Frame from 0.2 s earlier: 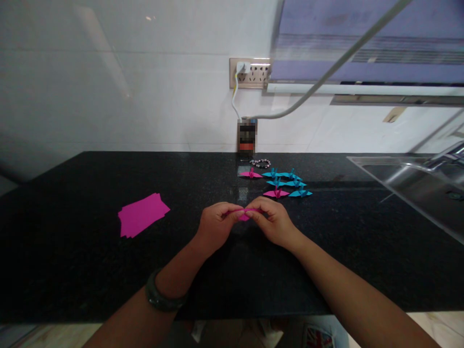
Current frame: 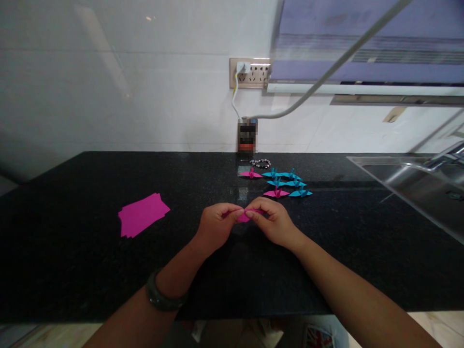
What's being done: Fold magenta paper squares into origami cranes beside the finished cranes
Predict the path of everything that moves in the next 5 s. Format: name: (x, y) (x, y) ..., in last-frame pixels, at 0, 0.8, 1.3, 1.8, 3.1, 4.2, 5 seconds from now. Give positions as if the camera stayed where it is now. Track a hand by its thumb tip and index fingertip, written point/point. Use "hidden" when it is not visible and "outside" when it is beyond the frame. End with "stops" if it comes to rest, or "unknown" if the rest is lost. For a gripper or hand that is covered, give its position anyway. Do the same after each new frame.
partly folded magenta origami paper: (244, 217) (244, 215) (237, 204) (243, 211) stops
left hand: (243, 211)/(244, 213) (242, 210)/(244, 214) (238, 205)/(238, 204) (247, 213)/(241, 200) (245, 213)/(243, 211) stops

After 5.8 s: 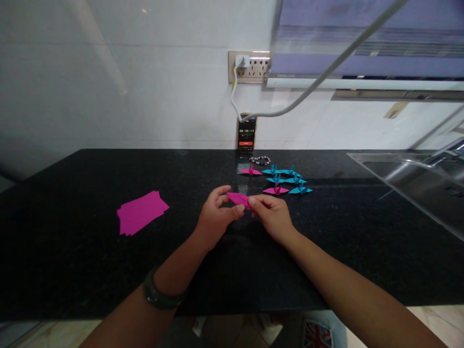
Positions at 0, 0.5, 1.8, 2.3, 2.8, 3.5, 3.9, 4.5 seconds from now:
left hand: (244, 208)/(239, 197) (243, 206)/(239, 204) (243, 209)/(244, 208) (242, 209)/(243, 210) (242, 208)/(247, 207) (241, 209)/(247, 206) (242, 210)/(247, 208) (242, 207)/(240, 206)
right hand: (251, 201)/(247, 203) (246, 210)/(242, 208) (248, 208)/(248, 211) stops

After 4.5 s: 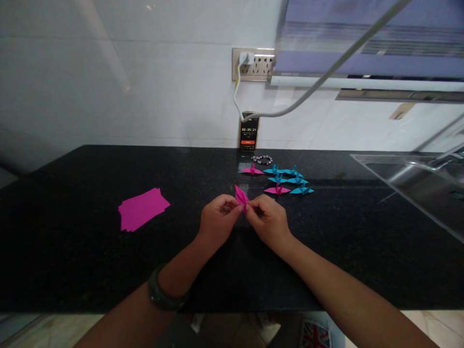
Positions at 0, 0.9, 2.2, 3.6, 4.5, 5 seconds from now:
partly folded magenta origami paper: (242, 199) (235, 196) (239, 201) (245, 210) (247, 214) (246, 215)
left hand: (243, 207)/(241, 205) (235, 196)/(241, 204) (241, 206)/(240, 213) (244, 209)/(240, 206) stops
right hand: (249, 207)/(248, 211) (248, 207)/(243, 202) (249, 205)/(244, 205) (252, 205)/(248, 208) stops

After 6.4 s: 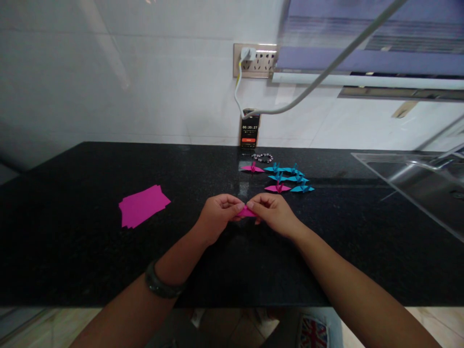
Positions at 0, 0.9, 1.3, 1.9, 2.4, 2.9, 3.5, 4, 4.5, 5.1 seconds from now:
partly folded magenta origami paper: (246, 211) (245, 212) (244, 214) (241, 197) (242, 199) (241, 195) (242, 194) (242, 196) stops
right hand: (249, 204)/(250, 210) (248, 207)/(250, 215) (247, 209)/(248, 215) (249, 199)/(248, 200) (247, 203)/(246, 205) (248, 206)/(245, 205) (247, 205)/(246, 206) (246, 208)/(245, 204) (248, 205)/(244, 206) (248, 203)/(245, 199)

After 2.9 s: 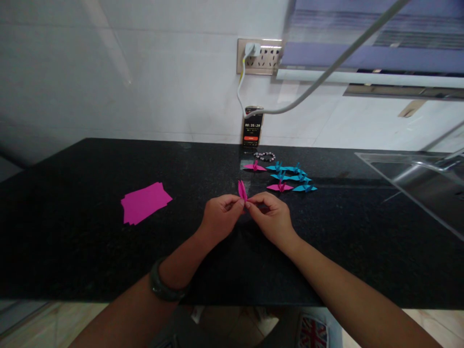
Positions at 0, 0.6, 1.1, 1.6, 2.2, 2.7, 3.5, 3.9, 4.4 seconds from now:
partly folded magenta origami paper: (243, 193) (243, 193) (244, 195) (245, 199) (244, 198) (245, 198) (244, 202) (244, 204) (246, 207)

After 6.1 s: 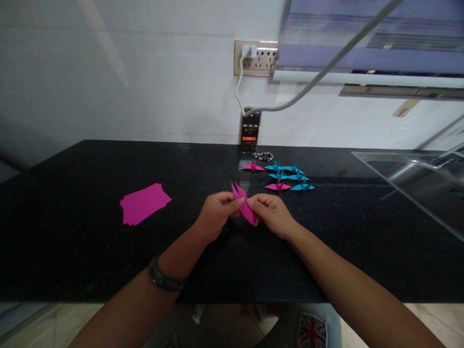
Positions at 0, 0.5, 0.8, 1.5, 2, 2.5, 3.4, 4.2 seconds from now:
partly folded magenta origami paper: (244, 205) (237, 197) (236, 197) (244, 207) (244, 205) stops
right hand: (249, 201)/(248, 210) (244, 208)/(248, 210) (245, 204)/(247, 207) (246, 205)/(245, 201) (249, 203)/(249, 202) (253, 199)/(251, 203) (246, 204)/(248, 205) (248, 204)/(245, 207)

